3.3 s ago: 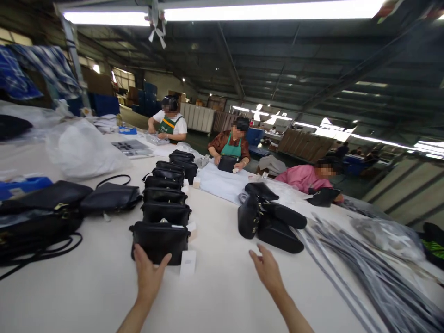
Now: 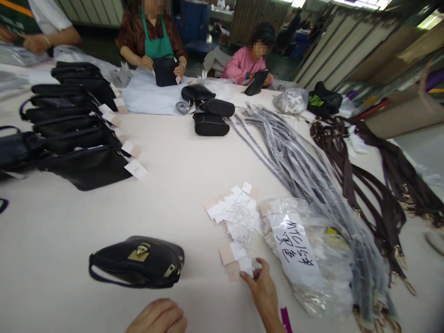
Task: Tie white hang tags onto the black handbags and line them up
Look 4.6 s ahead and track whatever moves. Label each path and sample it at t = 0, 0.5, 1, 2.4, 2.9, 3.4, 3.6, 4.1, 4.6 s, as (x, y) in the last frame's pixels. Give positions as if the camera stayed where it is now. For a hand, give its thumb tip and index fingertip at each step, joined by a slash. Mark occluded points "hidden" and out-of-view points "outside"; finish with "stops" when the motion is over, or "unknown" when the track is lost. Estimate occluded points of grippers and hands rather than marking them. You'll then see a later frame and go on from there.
white hang tag with string: (241, 268) (243, 276) (252, 276) outside outside (208, 324) (214, 322) outside (174, 327)
right hand: (245, 270)/(254, 260) (251, 279)/(257, 285) (265, 286)/(268, 293) (228, 327)/outside (228, 317)/(231, 327) (258, 294)/(255, 292) (219, 316)/(215, 316) (214, 323)/(206, 327) (216, 332)/outside

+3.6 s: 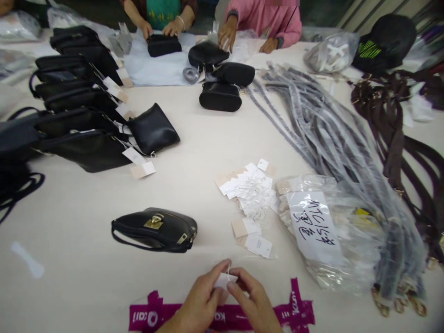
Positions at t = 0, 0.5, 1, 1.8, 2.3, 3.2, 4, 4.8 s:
white hang tag with string: (225, 282) (223, 292) (189, 282) (198, 283) (206, 282) (202, 277) (209, 265) (195, 246)
left hand: (220, 292)/(227, 262) (220, 295)/(225, 257) (194, 285)/(196, 297) (198, 292)/(198, 306) (210, 297)/(207, 300) (208, 290)/(202, 297) (211, 281)/(213, 278) (188, 245)/(192, 240)
right hand: (230, 278)/(225, 277) (225, 283)/(218, 285) (226, 290)/(226, 303) (221, 292)/(225, 305) (205, 279)/(202, 283) (208, 272)/(205, 283) (211, 255)/(208, 264) (197, 245)/(198, 255)

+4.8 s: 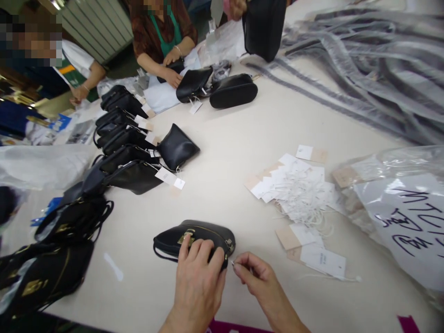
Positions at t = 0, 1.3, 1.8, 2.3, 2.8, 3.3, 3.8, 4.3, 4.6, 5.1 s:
black handbag with gold clasp: (196, 240) (196, 239) (195, 238) (193, 240) (190, 243) (189, 242) (184, 250) stops
white hang tag with string: (230, 264) (226, 257) (225, 253) (223, 255) (226, 254) (225, 255) (224, 256) (225, 248) (227, 232) (227, 232)
left hand: (221, 263)/(225, 258) (220, 260)/(227, 261) (219, 260)/(227, 262) (220, 262)/(229, 262) (220, 263)/(229, 259) (230, 250)/(235, 238) (221, 258)/(235, 261) (225, 244)/(229, 244) stops
right hand: (232, 263)/(236, 274) (229, 256)/(228, 262) (229, 250)/(232, 253) (224, 248)/(224, 250) (225, 242)/(229, 248) unknown

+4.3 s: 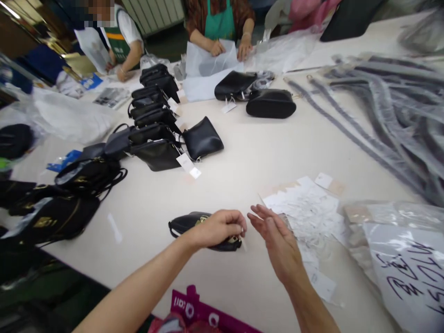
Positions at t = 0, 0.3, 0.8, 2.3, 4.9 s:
white hang tag with string: (243, 240) (247, 228) (247, 228) (252, 232) (173, 181)
left hand: (243, 237)/(247, 238) (246, 236)/(247, 235) (243, 237)/(246, 236) (248, 233)/(245, 238) (160, 211)/(163, 198)
right hand: (266, 220)/(255, 213) (252, 225)/(242, 222) (250, 222)/(247, 224) (257, 231)/(255, 235) (214, 169)/(201, 164)

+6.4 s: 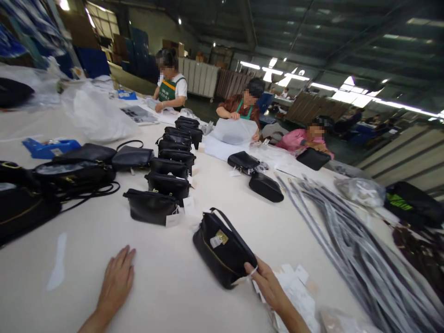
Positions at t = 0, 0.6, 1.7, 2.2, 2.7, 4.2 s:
black handbag with gold clasp: (223, 250) (184, 319) (171, 325) (177, 326) outside outside
white hang tag with string: (244, 282) outside outside outside outside outside
left hand: (132, 267)/(136, 247) (227, 327)/(239, 317) outside outside outside (268, 316)/(255, 330)
right hand: (244, 263)/(235, 253) outside outside outside outside outside

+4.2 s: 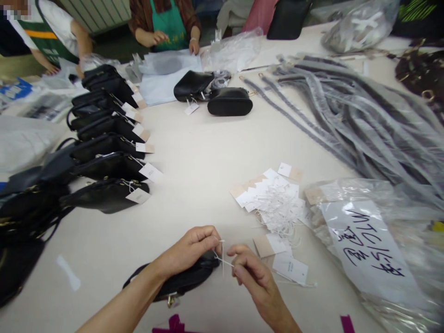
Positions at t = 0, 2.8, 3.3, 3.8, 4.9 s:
white hang tag with string: (222, 257) (233, 254) (248, 290) (250, 327) hidden
right hand: (234, 266)/(234, 283) (245, 260)/(247, 266) (258, 293)/(257, 285) (263, 330)/(257, 305) unknown

